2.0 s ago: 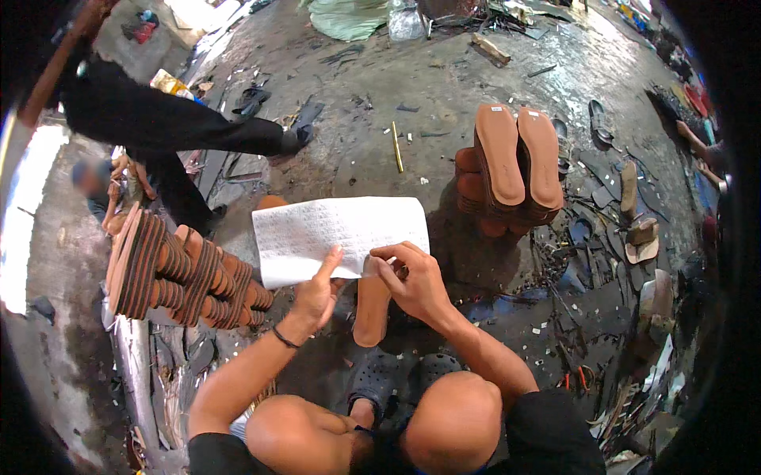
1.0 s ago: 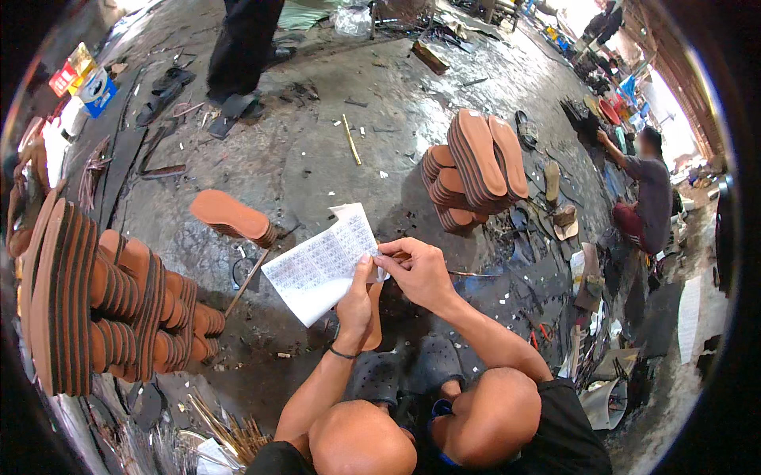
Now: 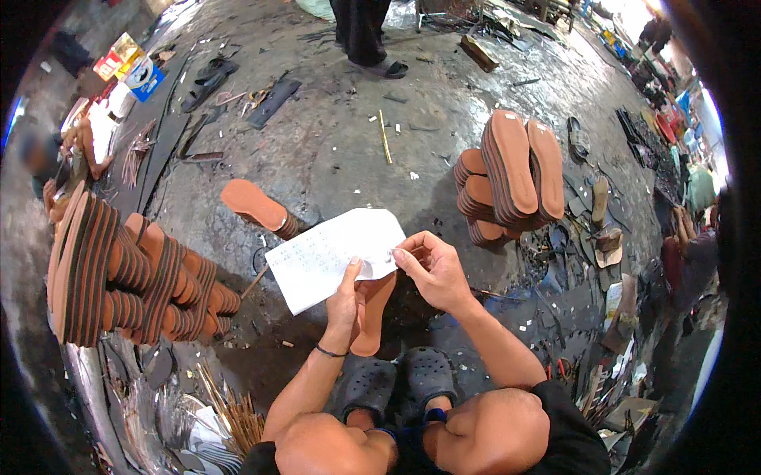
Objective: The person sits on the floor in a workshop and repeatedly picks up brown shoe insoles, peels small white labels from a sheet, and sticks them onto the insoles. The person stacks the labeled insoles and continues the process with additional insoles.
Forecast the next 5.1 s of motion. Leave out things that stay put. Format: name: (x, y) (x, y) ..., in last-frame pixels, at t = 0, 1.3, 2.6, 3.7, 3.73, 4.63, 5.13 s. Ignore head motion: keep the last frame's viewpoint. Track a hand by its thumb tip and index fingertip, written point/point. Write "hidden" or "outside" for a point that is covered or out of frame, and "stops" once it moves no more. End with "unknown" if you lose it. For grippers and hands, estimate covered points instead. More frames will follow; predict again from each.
white label sheet: (335, 256) (320, 266) (322, 275) (441, 286) stops
brown insole: hidden hidden hidden (378, 287) (374, 297) (357, 295) (308, 286)
left hand: (355, 260)/(355, 250) (365, 277)/(357, 265) (364, 278)/(368, 270) (387, 315)/(370, 297) (377, 314)/(360, 299) (376, 291)/(346, 253) (400, 298)/(377, 261)
right hand: (397, 254)/(400, 252) (377, 270)/(392, 241) (375, 271)/(389, 234) (434, 252)/(447, 232) (427, 253)/(440, 234) (402, 252)/(414, 240) (397, 254)/(410, 237)

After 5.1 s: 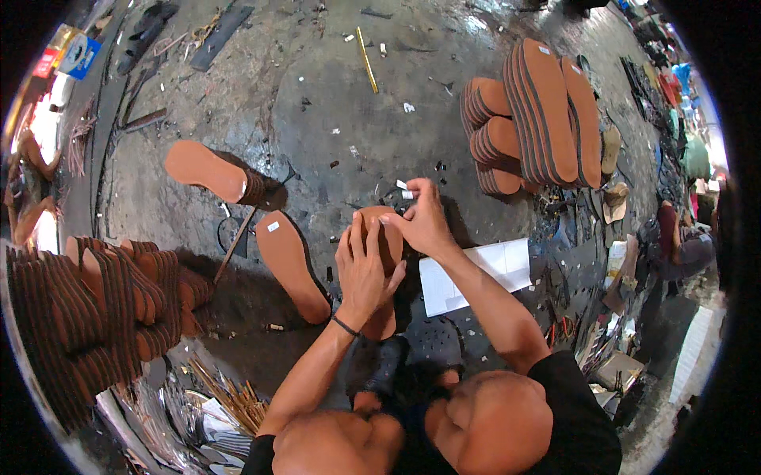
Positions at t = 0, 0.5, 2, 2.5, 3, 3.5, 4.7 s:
white label sheet: (482, 273) (482, 273) (446, 231) (320, 253) (299, 275) (302, 270) (312, 286)
left hand: (402, 264)/(373, 221) (400, 264)/(369, 217) (423, 354)/(431, 329) (348, 272)/(339, 253) (359, 273)/(354, 260) (352, 272)/(345, 258) (373, 280)/(364, 265)
right hand: (395, 207)/(410, 186) (385, 214)/(401, 200) (467, 236)/(459, 227) (400, 291)/(404, 290) (383, 279)/(386, 272) (382, 274)/(392, 258) (381, 268)/(399, 241)

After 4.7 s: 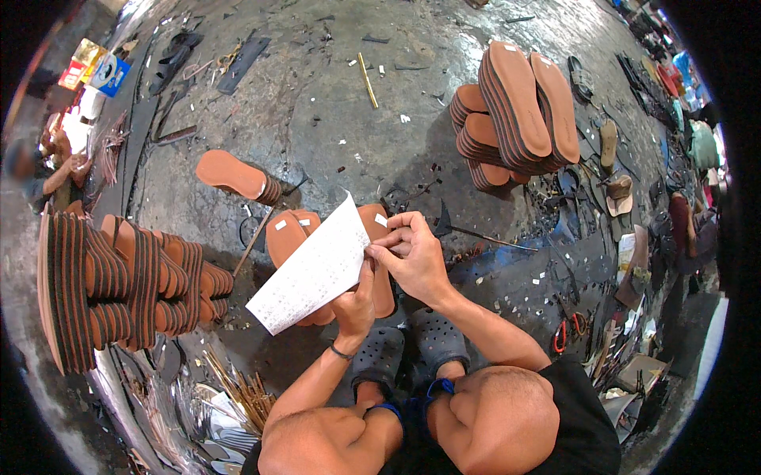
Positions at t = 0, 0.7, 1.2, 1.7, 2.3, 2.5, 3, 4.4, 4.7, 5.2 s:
white label sheet: (315, 267) (467, 288) stops
stack of brown insoles: (379, 271) (379, 271) (379, 271) (287, 260) (305, 242) (315, 270) (365, 172) (546, 72) stops
stack of brown insoles: (238, 177) (238, 177) (238, 177) (238, 177) (238, 177) (238, 177) (238, 177) (239, 180) (241, 174) (381, 262)
left hand: (367, 261)/(360, 248) (415, 304)/(411, 289) (392, 257)/(367, 217) (294, 263)/(284, 260) (294, 268)/(248, 221) (340, 296)/(291, 224) (352, 272)/(333, 227) (225, 172)/(231, 192) (246, 166)/(254, 174) (387, 273)/(341, 244)
right hand: (373, 247)/(389, 225) (383, 213)/(396, 200) (379, 210)/(400, 194) (314, 275)/(340, 248) (346, 275)/(350, 220) (349, 279)/(343, 228) (353, 234)/(380, 183) (400, 173)/(403, 147) (432, 174)/(420, 183) (387, 203)/(390, 211)

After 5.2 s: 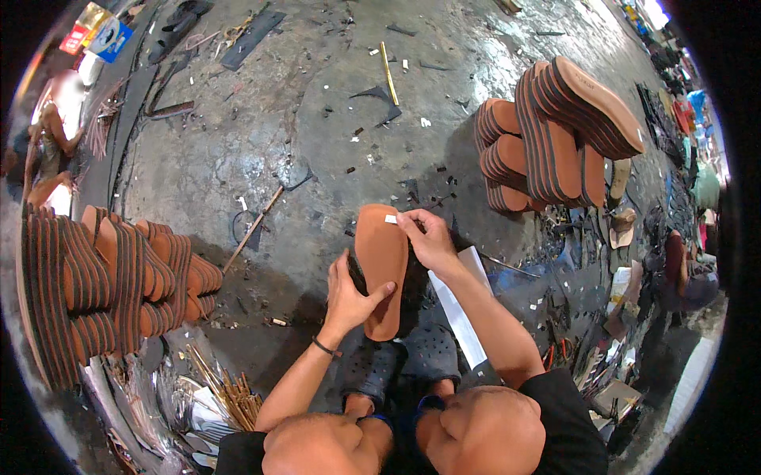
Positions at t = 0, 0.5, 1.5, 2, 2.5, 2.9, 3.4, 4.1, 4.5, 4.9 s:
white label sheet: (461, 311) (461, 311) (363, 288) (284, 275) (338, 252) (338, 257) (341, 258) (342, 258) (332, 271) (332, 269)
stack of brown insoles: (380, 268) (384, 289) stops
brown insole: (380, 268) (387, 268) (298, 299) stops
left hand: (390, 286)/(344, 250) (409, 260)/(374, 213) (373, 265)/(368, 246) (341, 271)/(338, 250) (340, 282)/(339, 259) (341, 282)/(338, 261) (339, 281)/(338, 262) (337, 273)/(333, 255) (344, 281)/(341, 262) (350, 279)/(340, 258)
right hand: (400, 214)/(400, 221) (390, 211)/(407, 202) (441, 202)/(420, 205) (373, 278)/(377, 256) (378, 273)/(379, 267) (373, 277)/(375, 271) (374, 276)/(380, 272) (376, 281)/(394, 254) (370, 282)/(391, 252) (376, 280)/(387, 257)

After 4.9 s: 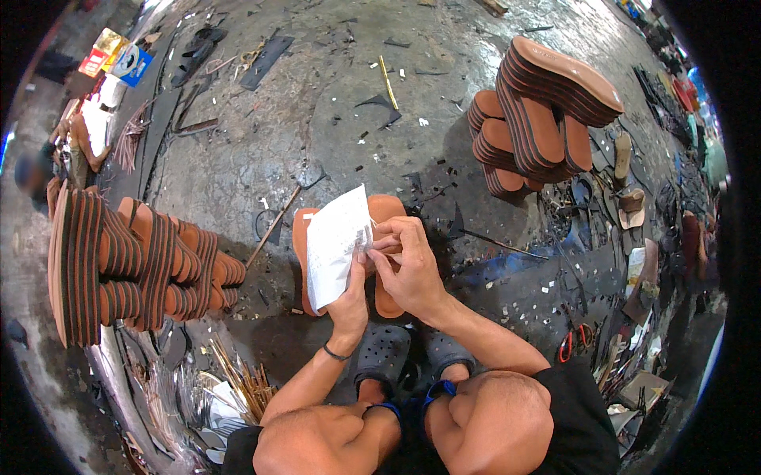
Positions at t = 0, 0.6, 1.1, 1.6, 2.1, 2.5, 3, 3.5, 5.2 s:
white label sheet: (338, 245) (343, 237) (345, 236) (342, 237) (349, 239) (340, 246) (361, 262) (535, 295) (535, 295)
brown insole: hidden hidden hidden hidden hidden hidden hidden (379, 243) (303, 228)
left hand: (356, 257)/(347, 239) (353, 254)/(348, 242) (352, 253)/(348, 240) (354, 252)/(348, 239) (359, 255)/(347, 238) (365, 259)/(357, 241) (404, 288)/(403, 277) (404, 253)/(374, 211) (406, 256)/(374, 213)
right hand: (377, 252)/(384, 229) (375, 251)/(378, 228) (374, 252)/(375, 230) (373, 252)/(376, 225) (375, 257)/(382, 220) (379, 248)/(392, 213) (404, 230)/(427, 193) (390, 203)/(403, 184) (414, 207)/(426, 196)

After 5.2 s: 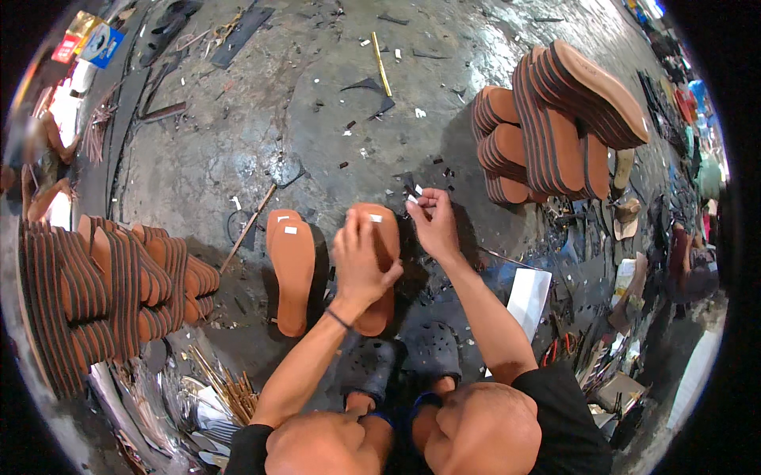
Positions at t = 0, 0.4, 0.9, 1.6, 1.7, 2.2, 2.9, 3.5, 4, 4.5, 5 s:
stack of brown insoles: (378, 271) (378, 271) (378, 271) (378, 271) (378, 271) (304, 268) (327, 237) (312, 248) (333, 232) (620, 182) (594, 147)
brown insole: (375, 267) (306, 261) (306, 261) hidden hidden hidden hidden hidden hidden hidden hidden
brown insole: hidden (378, 262) (363, 256) (299, 264) (299, 264) hidden hidden hidden hidden hidden hidden
left hand: (395, 262)/(362, 215) (394, 258)/(357, 207) (382, 259)/(340, 210) (395, 267)/(380, 217) (403, 264)/(377, 214) (322, 260)/(285, 228) (290, 262)/(275, 247) (284, 293)/(223, 224) (311, 282)/(266, 243) (577, 167)/(532, 123) (538, 178)/(505, 135)
right hand: (405, 206)/(419, 193) (376, 206)/(386, 193) (394, 199)/(394, 207) (387, 213)/(392, 214) (382, 214)/(389, 217) (344, 257)/(355, 243) (351, 268)/(357, 206) (344, 276)/(350, 225) (334, 271)/(365, 217) (645, 203)/(627, 186) (593, 196)/(596, 175)

